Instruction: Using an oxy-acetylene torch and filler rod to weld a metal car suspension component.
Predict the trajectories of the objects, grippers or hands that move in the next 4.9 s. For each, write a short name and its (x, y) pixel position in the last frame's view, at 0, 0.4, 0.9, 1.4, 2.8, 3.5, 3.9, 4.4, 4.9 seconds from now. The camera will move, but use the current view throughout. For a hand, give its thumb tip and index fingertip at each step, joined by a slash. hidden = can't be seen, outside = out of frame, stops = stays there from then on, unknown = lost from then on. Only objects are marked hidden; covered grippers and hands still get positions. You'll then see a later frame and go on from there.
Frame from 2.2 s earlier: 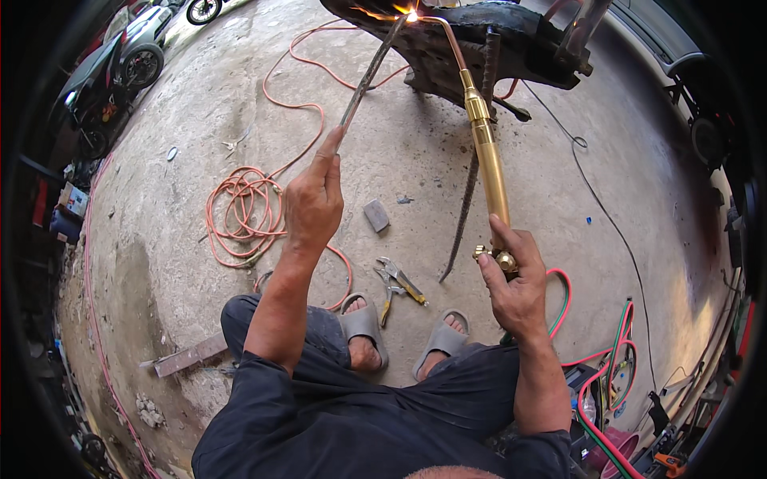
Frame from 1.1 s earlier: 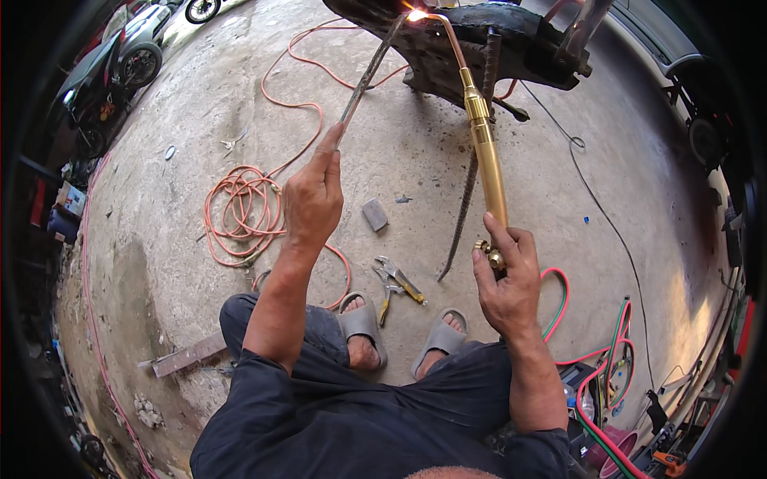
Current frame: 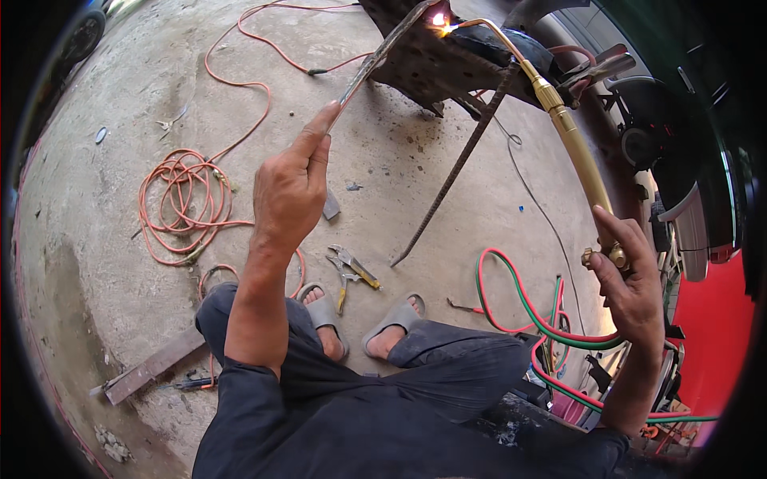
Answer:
brass oxy-acetylene torch: (567, 134) (581, 97) (575, 94) (570, 99) (573, 112) (551, 184) (548, 188) (541, 192) (540, 193)
steel rod with bent tip: (375, 60) (377, 63) (378, 64) (379, 65) (381, 65) (380, 58) (392, 64) (385, 59) (385, 58)
left hand: (326, 134)/(334, 98) (329, 141)/(336, 103) (329, 142)/(336, 108) (334, 140)/(339, 106) (331, 145)/(337, 113) (334, 138)/(343, 103) stops
right hand: (590, 261)/(595, 211) (630, 212)/(623, 163) (622, 207)/(614, 159) (613, 206)/(607, 159) (616, 227)/(610, 179) (584, 309)/(587, 258) (578, 312)/(581, 260) (570, 314)/(574, 263) (568, 321)/(572, 270)

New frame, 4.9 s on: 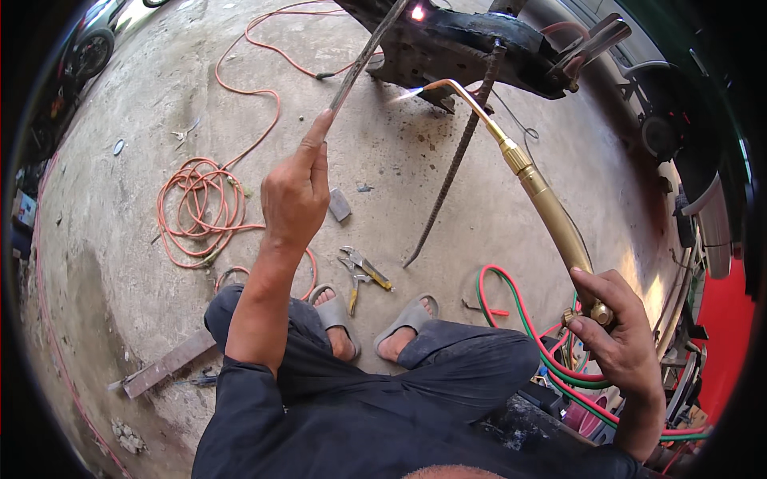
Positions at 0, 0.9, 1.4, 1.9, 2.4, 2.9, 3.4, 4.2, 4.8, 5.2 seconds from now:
brass oxy-acetylene torch: (536, 187) (535, 180) (542, 166) (552, 126) (535, 92) (537, 149) (536, 104) (534, 101) stops
steel rod with bent tip: (362, 59) (371, 72) (365, 62) (332, 68) (338, 71) (300, 119) (361, 69) (373, 68) stops
left hand: (325, 146)/(330, 109) (327, 151)/(331, 114) (329, 150)/(334, 113) (309, 161)/(304, 125) (307, 159)/(304, 125) (301, 185)/(292, 163) (334, 157)/(333, 121) (343, 150)/(344, 117) stops
right hand: (568, 330)/(574, 274) (567, 329)/(573, 271) (573, 318)/(582, 257) (581, 289)/(591, 230) (570, 234)/(577, 180) (562, 309)/(574, 247) (564, 235)/(570, 180) stops

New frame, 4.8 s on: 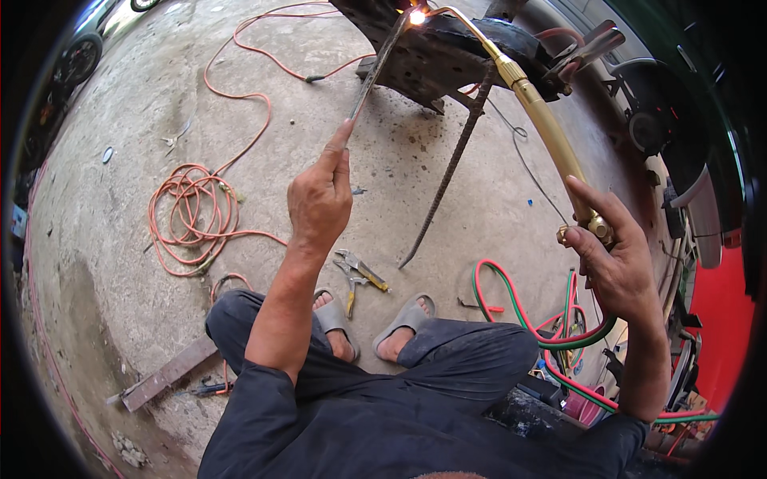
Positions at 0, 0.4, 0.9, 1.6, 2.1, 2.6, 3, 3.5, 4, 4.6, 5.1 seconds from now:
brass oxy-acetylene torch: (535, 105) (533, 104) (533, 105) (530, 154) (528, 157) (526, 160) (526, 161) (526, 166) (519, 177) (523, 194) (439, 197)
steel rod with bent tip: (375, 72) (373, 71) (375, 72) (377, 74) (375, 74) (374, 75) (367, 69) (366, 70) (331, 81) (237, 292) (244, 282)
right hand: (565, 235)/(567, 183) (565, 231)/(568, 180) (567, 235)/(567, 184) (571, 286)/(572, 232) (568, 292)/(570, 238) (566, 296)/(567, 241) (563, 296)/(565, 241) (561, 299)/(564, 244) (550, 306)/(554, 253) (535, 312)/(537, 273) (450, 271)/(443, 244)

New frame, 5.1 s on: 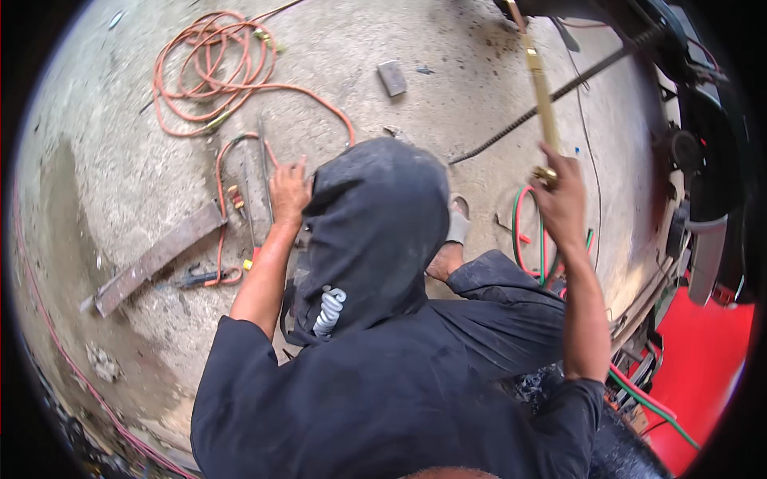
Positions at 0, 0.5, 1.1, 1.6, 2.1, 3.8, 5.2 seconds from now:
brass oxy-acetylene torch: (543, 102) (449, 129) (462, 129) stops
yellow-handled locking pliers: (392, 133) (399, 155) (401, 82) hidden hidden outside hidden
left hand: (311, 182)/(303, 159) (382, 191)/(385, 189) (391, 108)/(382, 96) unknown
right hand: (536, 181)/(540, 150) (433, 171)/(440, 165) (407, 125)/(425, 108) unknown

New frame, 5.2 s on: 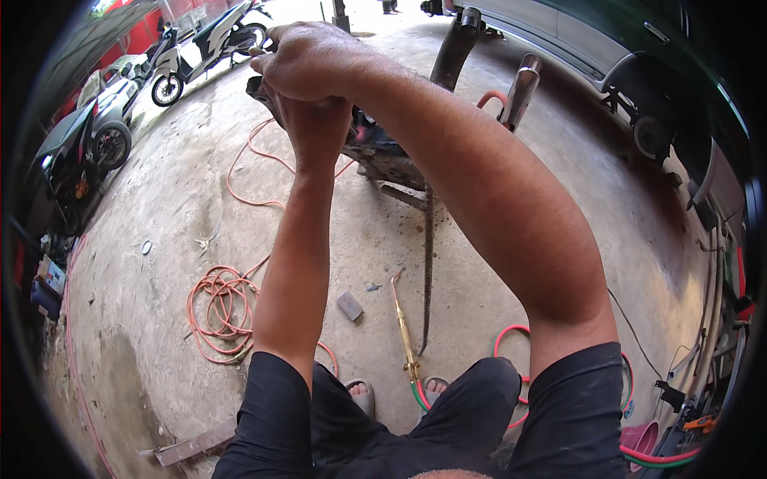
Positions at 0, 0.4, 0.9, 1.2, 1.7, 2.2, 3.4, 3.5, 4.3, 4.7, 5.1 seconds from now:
yellow-handled locking pliers: (266, 50) (353, 118) (351, 122) (350, 122) (354, 123) (352, 123) (348, 127) (350, 129) (354, 135) (349, 130) (344, 125)
left hand: (338, 79)/(310, 55) (352, 64)/(325, 42) (357, 57)/(325, 34) (359, 58)/(327, 33) (366, 60)/(334, 35) (363, 57)/(330, 34) (352, 54)/(318, 31) (350, 54)/(317, 33) (369, 76)/(289, 34) (383, 76)/(301, 29) (387, 70)/(307, 23)
right hand: (253, 69)/(274, 49) (265, 68)/(272, 55) (270, 69)/(276, 56) (271, 70)/(277, 57) (278, 74)/(283, 60) (278, 72)/(281, 58) (273, 62)/(274, 48) (274, 61)/(275, 48) (325, 56)/(315, 37) (325, 69)/(316, 52) unknown

